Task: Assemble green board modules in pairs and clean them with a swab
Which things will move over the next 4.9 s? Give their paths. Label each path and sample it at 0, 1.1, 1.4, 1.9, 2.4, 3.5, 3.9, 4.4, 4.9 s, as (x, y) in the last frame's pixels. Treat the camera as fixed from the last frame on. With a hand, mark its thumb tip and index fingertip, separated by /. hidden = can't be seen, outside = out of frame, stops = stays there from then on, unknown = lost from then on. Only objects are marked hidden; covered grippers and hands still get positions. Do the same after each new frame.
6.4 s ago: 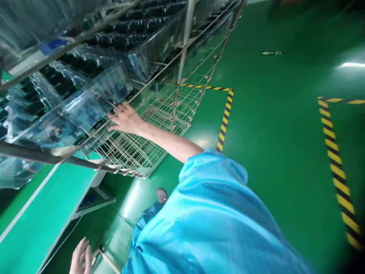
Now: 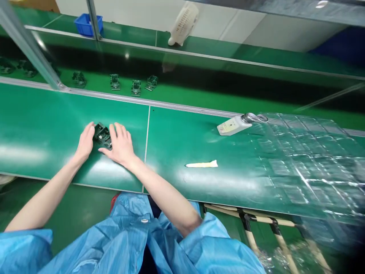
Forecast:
yellow and white swab: (202, 164) (202, 164) (202, 164) (202, 164) (218, 171) (212, 156) stops
pair of green board modules: (103, 136) (109, 137) (79, 122) (87, 122) stops
green board module: (152, 82) (156, 82) (147, 87) (167, 91) (274, 172) (187, 170) (189, 170) (215, 170) (220, 175)
green board module: (136, 87) (136, 87) (136, 90) (155, 92) (249, 166) (156, 172) (157, 173) (172, 171) (174, 178)
left hand: (97, 128)/(94, 121) (107, 141)/(104, 125) (81, 124)/(72, 113) (115, 141)/(120, 121) (200, 168)/(203, 169) (156, 175)/(156, 155) (160, 168)/(164, 166) (181, 175)/(186, 157) (188, 177)/(195, 168)
right hand: (98, 149)/(108, 126) (154, 88)/(154, 74) (143, 97)/(142, 77) (159, 99)/(163, 87) (253, 169)/(263, 158) (170, 184)/(180, 162) (170, 184)/(180, 163) (182, 190)/(189, 168) (182, 195)/(190, 171)

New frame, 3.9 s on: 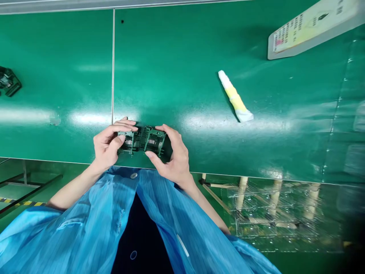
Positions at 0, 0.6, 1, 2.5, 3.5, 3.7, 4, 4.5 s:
green board module: (156, 142) (182, 166) hidden (160, 165) (175, 161) (176, 161) (172, 158) (169, 161)
green board module: (129, 139) (131, 144) (131, 155) (124, 147) (128, 148) stops
left hand: (126, 134)/(133, 132) (136, 155)/(143, 121) (149, 156)/(161, 143) (130, 166)/(128, 130) (131, 166)/(129, 129) (132, 166)/(128, 128) stops
right hand: (146, 151)/(160, 123) (148, 168)/(161, 136) (144, 177)/(158, 144) (141, 168)/(149, 136) (151, 164)/(160, 131) (151, 165)/(161, 132) (151, 165)/(159, 132) (150, 165)/(158, 133)

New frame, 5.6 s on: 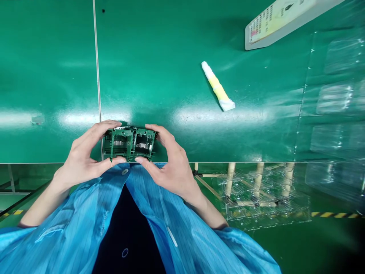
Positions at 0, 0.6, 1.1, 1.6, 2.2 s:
green board module: (144, 143) (146, 148) (179, 143) (228, 146) (175, 110)
green board module: (119, 142) (120, 143) (118, 119) (105, 109) (105, 107)
left hand: (123, 159)/(120, 126) (125, 163)/(120, 129) (107, 141)/(102, 129) (80, 124)/(59, 111) (47, 91)/(90, 98)
right hand: (138, 155)/(144, 125) (138, 161)/(145, 129) (167, 156)/(177, 141) (212, 185)/(215, 188) (207, 87)/(180, 93)

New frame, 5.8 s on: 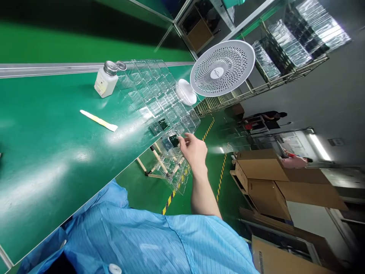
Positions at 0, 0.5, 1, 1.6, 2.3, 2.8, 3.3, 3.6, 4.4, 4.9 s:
clear plastic compartment tray: (159, 100) (156, 94) (154, 84) (124, 114) stops
green board module: (173, 140) (152, 120) stops
green board module: hidden hidden hidden outside outside outside outside (51, 180) (56, 182) (56, 192)
green board module: hidden hidden hidden hidden hidden hidden outside outside (14, 203) (22, 217)
right hand: (178, 136)/(181, 132) (182, 124)/(180, 126) (188, 102)/(189, 102) outside outside unknown

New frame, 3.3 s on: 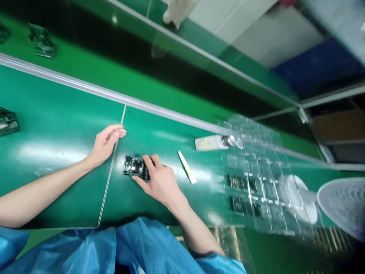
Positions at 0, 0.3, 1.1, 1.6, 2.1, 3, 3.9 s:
green board module: (144, 169) (140, 197) (140, 200) (137, 209) (140, 206) (136, 218) (142, 213)
green board module: (131, 165) (118, 188) (116, 197) (107, 204) (110, 196) (108, 204) (117, 209)
left hand: (120, 131)/(123, 128) (121, 198)/(123, 173) (119, 194)/(126, 192) (111, 207)/(118, 187) (112, 218)/(112, 182) (121, 227)/(118, 191) (120, 231)/(132, 201)
right hand: (135, 174)/(143, 154) (120, 208)/(135, 176) (130, 209)/(140, 185) (129, 218)/(139, 192) (131, 216)/(143, 192) (133, 233)/(139, 202) (135, 231)/(146, 191)

